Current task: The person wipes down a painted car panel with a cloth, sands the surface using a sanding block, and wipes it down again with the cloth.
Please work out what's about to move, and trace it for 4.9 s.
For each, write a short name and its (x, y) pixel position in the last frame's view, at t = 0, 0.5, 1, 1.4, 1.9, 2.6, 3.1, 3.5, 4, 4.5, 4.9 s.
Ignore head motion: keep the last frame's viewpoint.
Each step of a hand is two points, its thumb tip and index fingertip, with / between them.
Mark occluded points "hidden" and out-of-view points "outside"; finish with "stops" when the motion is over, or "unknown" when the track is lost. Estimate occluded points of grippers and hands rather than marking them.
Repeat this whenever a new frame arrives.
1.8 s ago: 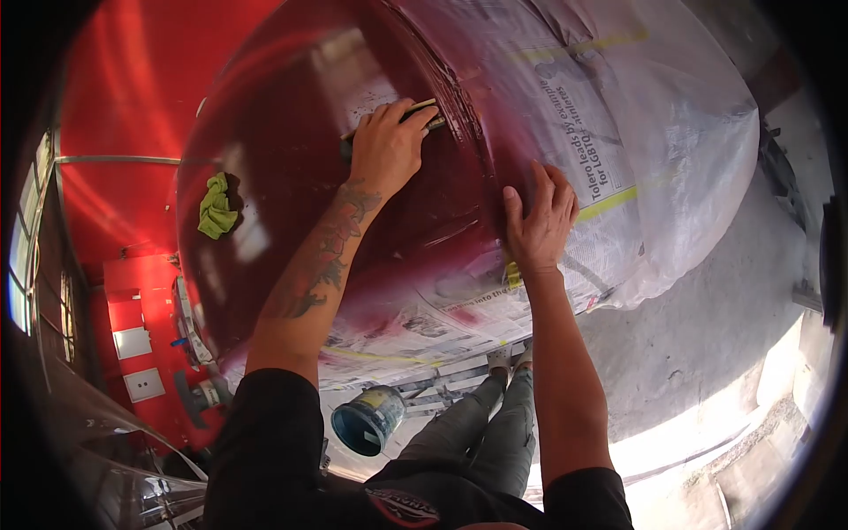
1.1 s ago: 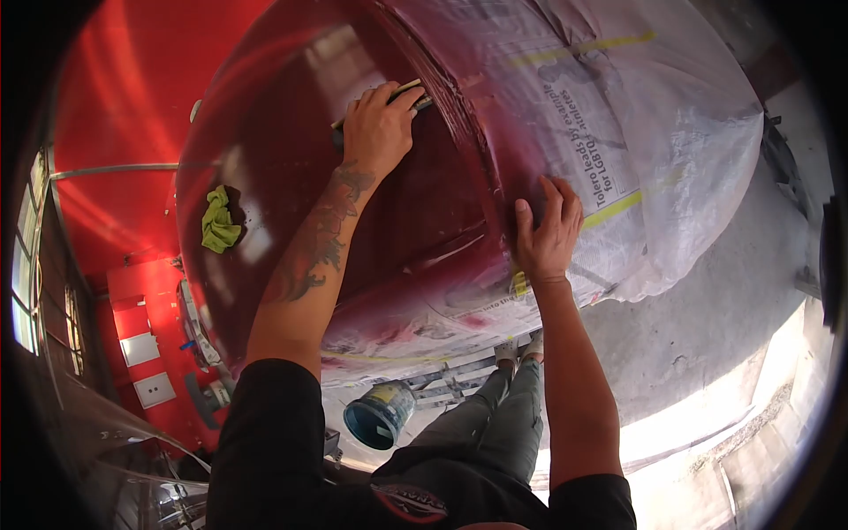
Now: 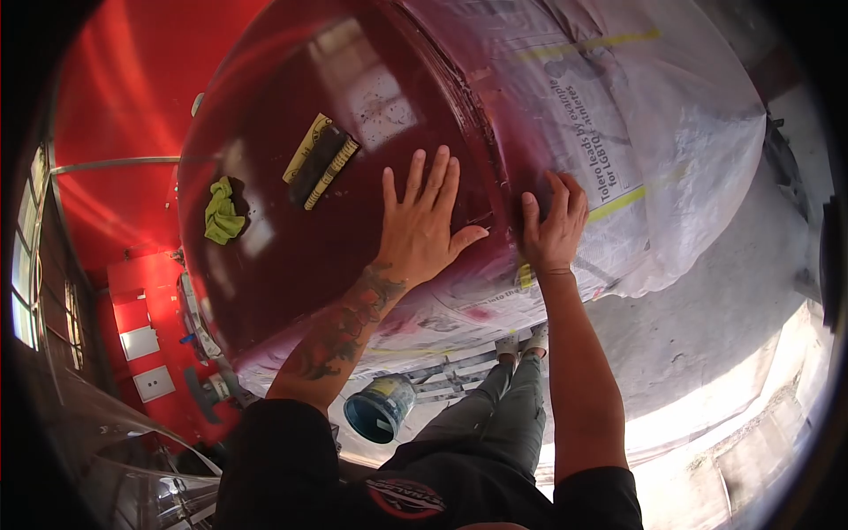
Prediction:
sanding block with black and yellow sandpaper: (321, 162) (321, 162) (321, 162) (321, 162) (321, 162) (320, 154) (400, 125) (401, 116) (400, 112) (402, 116) (397, 108)
left hand: (475, 221)/(442, 154) (490, 122)/(429, 82) unknown

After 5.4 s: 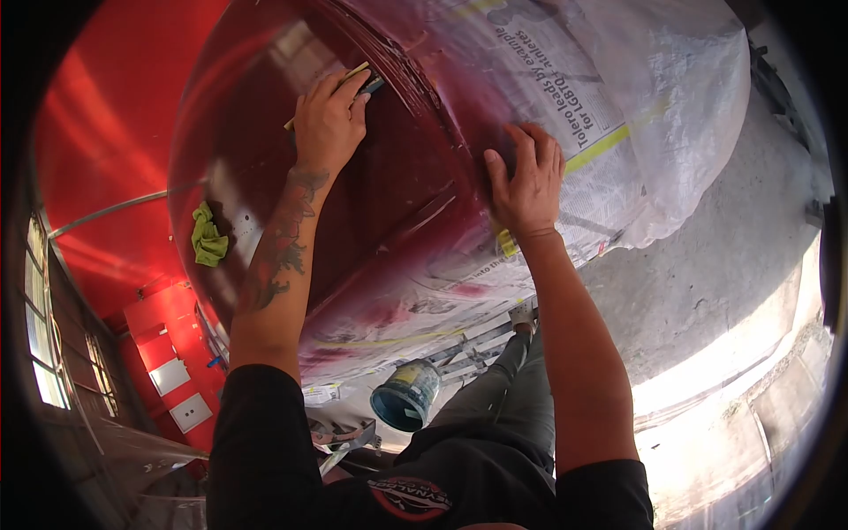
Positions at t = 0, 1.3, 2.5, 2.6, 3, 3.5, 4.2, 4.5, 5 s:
sanding block with black and yellow sandpaper: (334, 103) (330, 95) (333, 97) (353, 124) (353, 125) (348, 122) (319, 76) (319, 75) (352, 136)
left hand: (362, 95)/(364, 71) (359, 92)/(362, 66) (358, 87)/(358, 64) (372, 110)/(374, 84) (378, 116)/(381, 89) (373, 115)/(377, 87) (341, 61)/(343, 41) (340, 62)/(342, 43) (376, 135)/(382, 107)

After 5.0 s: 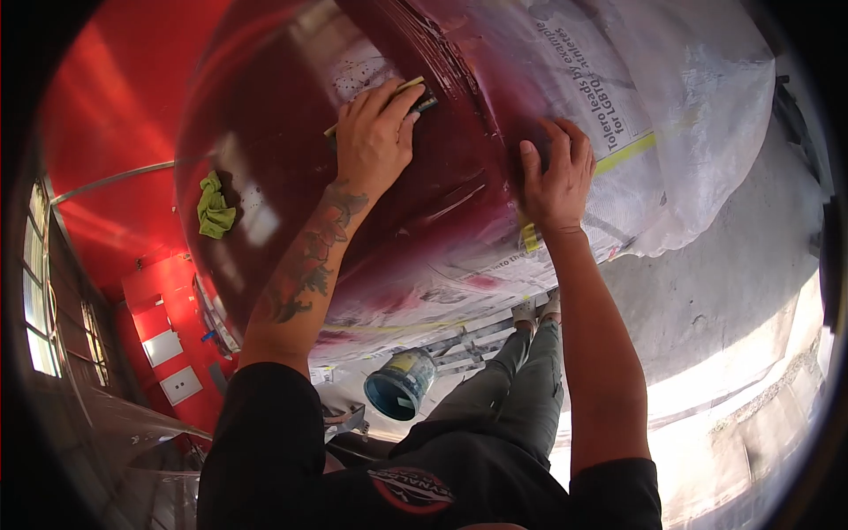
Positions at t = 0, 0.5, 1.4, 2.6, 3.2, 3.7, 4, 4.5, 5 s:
sanding block with black and yellow sandpaper: (383, 113) (258, 220) (258, 230) stops
lime green cloth: (213, 207) (213, 207) (393, 35) (261, 186) stops
left hand: (408, 114)/(418, 85) (255, 223)/(236, 205) (392, 54)/(388, 19) (447, 97)/(408, 54) (445, 80)/(406, 47) (474, 154)/(439, 111) (417, 267)/(389, 224) (270, 280)/(231, 256) (276, 271)/(238, 238)
right hand: (522, 142)/(545, 121) (526, 140)/(544, 120) (583, 162)/(603, 135) (540, 322)/(539, 316) (582, 366)/(581, 360) (598, 394)/(598, 390) (619, 413)/(621, 408) (588, 437)/(595, 432) (561, 453)/(572, 449)

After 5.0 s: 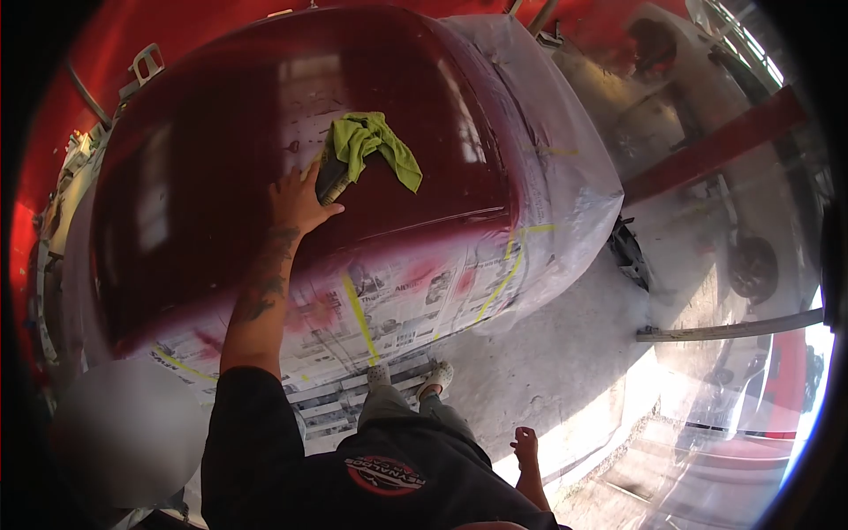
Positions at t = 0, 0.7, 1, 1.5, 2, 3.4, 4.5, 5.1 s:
sanding block with black and yellow sandpaper: (333, 172) (325, 167) (307, 174) (449, 147) (477, 144) (486, 140) (481, 132) (479, 133)
left hand: (338, 210)/(314, 162) (340, 179)/(334, 151) (300, 186)/(297, 159) (442, 159)/(447, 143) (478, 152)/(479, 142) (488, 151)/(495, 141) (487, 144)/(494, 136) (485, 145)/(493, 138)
right hand: (515, 427)/(517, 428) (516, 399)/(520, 397) (508, 277)/(516, 263) (493, 201)/(507, 190) stops

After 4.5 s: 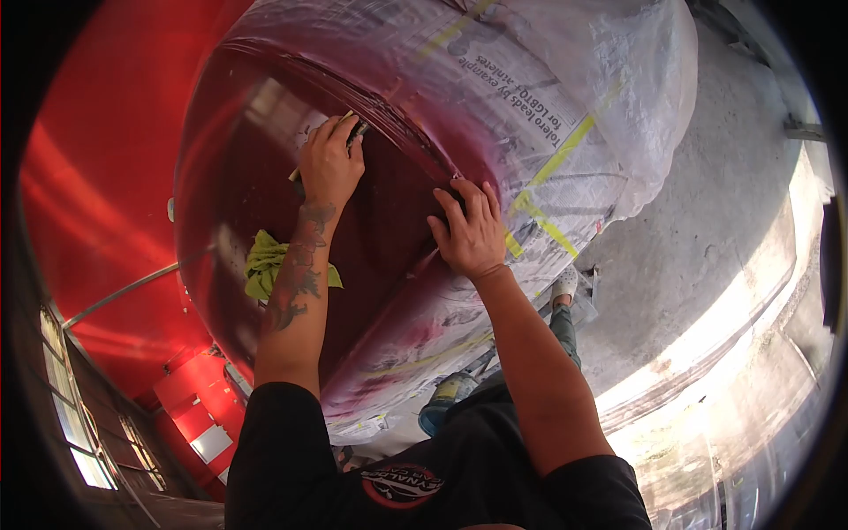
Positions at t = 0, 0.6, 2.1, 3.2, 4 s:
sanding block with black and yellow sandpaper: (331, 147) (332, 150) (336, 150) (339, 155) (345, 160)

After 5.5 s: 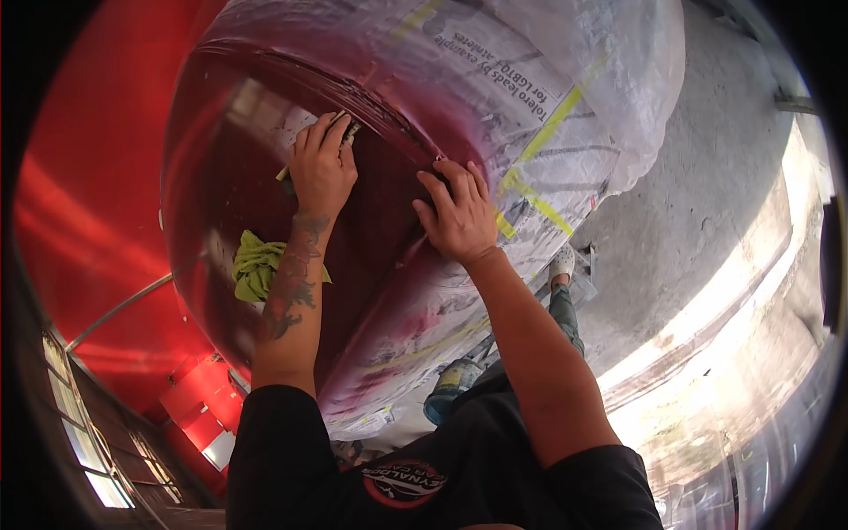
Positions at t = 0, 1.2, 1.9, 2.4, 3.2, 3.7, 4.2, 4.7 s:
sanding block with black and yellow sandpaper: (319, 150) (310, 143) (319, 149) (315, 145) (326, 153) (335, 160) (327, 155) (324, 151)

